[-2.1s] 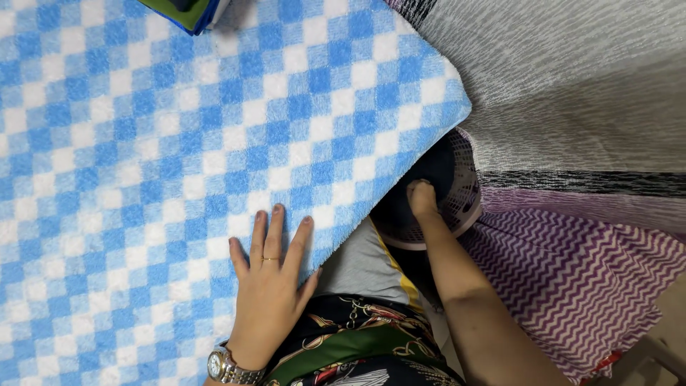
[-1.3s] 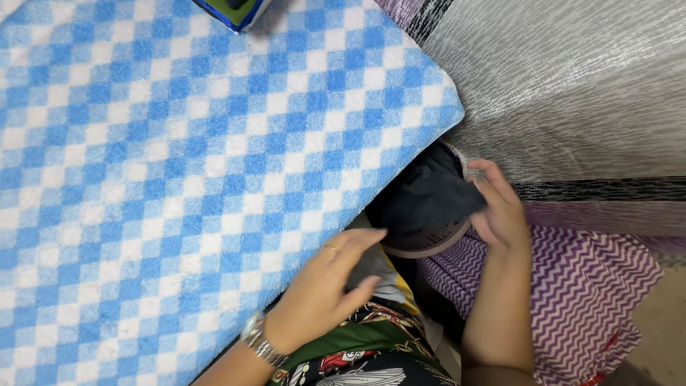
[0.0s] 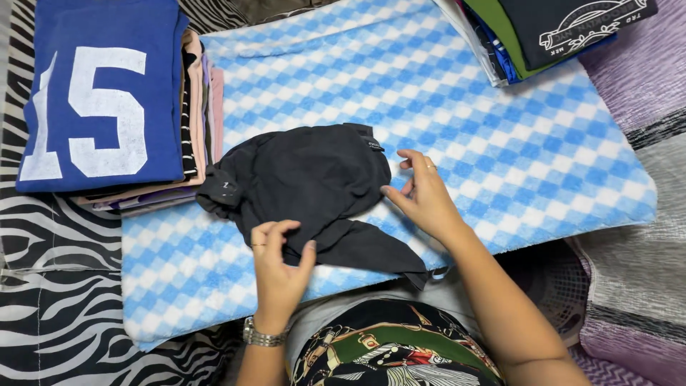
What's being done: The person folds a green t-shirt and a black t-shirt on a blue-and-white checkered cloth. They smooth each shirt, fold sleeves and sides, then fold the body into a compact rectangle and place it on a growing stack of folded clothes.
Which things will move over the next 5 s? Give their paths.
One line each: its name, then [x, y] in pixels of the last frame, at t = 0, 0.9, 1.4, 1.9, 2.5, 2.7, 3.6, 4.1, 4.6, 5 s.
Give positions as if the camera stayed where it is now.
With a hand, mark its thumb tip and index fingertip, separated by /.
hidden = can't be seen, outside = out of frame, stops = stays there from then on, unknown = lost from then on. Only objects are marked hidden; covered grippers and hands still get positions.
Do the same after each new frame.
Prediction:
dark charcoal-black t-shirt: [305, 193] [371, 205] [374, 187] [349, 196] [352, 192] [355, 196] [336, 201] [321, 220] [329, 228] [331, 231]
left hand: [311, 244]/[296, 222] [286, 217]/[267, 195] [383, 281]/[381, 261] [243, 196]/[227, 185] [381, 254]/[381, 231] [357, 245]/[358, 219] [351, 251]/[341, 228] [289, 267]/[290, 253] [307, 267]/[309, 274] [303, 275]/[313, 246]
right hand: [389, 193]/[400, 160] [418, 121]/[421, 92] [404, 253]/[409, 237] [411, 237]/[413, 224] [410, 216]/[412, 212] [377, 292]/[372, 270] [370, 229]/[359, 215] [385, 249]/[382, 245] [362, 290]/[354, 270] [369, 275]/[352, 258]

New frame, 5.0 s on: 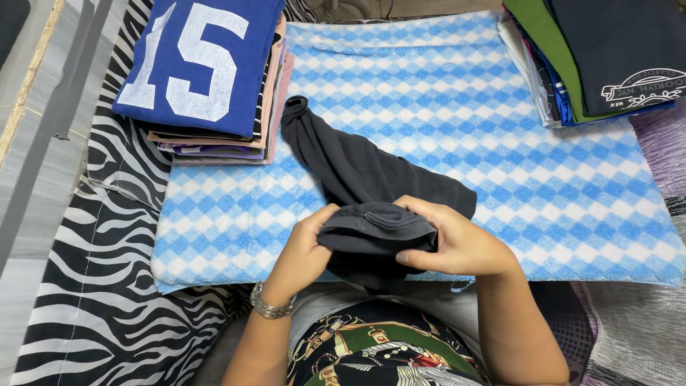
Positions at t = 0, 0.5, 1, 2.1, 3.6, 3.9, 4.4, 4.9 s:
dark charcoal-black t-shirt: [377, 204] [377, 204] [375, 209] [399, 188] [394, 209] [403, 209] [407, 212] [396, 199]
left hand: [340, 238]/[356, 214] [362, 249]/[372, 237] [351, 274]/[374, 229] [274, 160]/[275, 145] [359, 209]/[366, 199] [361, 216]/[361, 202] [373, 243]/[376, 215] [390, 254]/[384, 193]
right hand: [404, 251]/[390, 233] [400, 253]/[383, 238] [399, 206]/[399, 184] [636, 159]/[633, 141] [414, 217]/[414, 205] [428, 211]/[418, 208] [426, 192]/[410, 189] [396, 212]/[389, 199]

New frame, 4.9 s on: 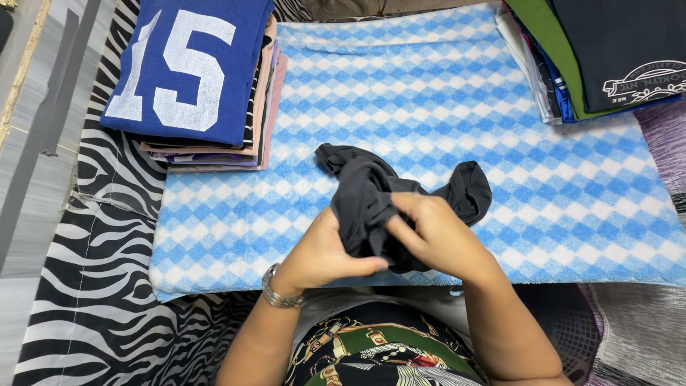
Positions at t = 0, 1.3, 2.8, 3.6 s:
dark charcoal-black t-shirt: [388, 204] [380, 220] [383, 223] [408, 227]
left hand: [382, 260]/[376, 197] [328, 195]/[360, 192] [329, 233]/[353, 224] [232, 226]/[244, 215]
right hand: [388, 217]/[382, 203] [401, 242]/[413, 185] [430, 235]/[425, 228] [626, 167]/[617, 164]

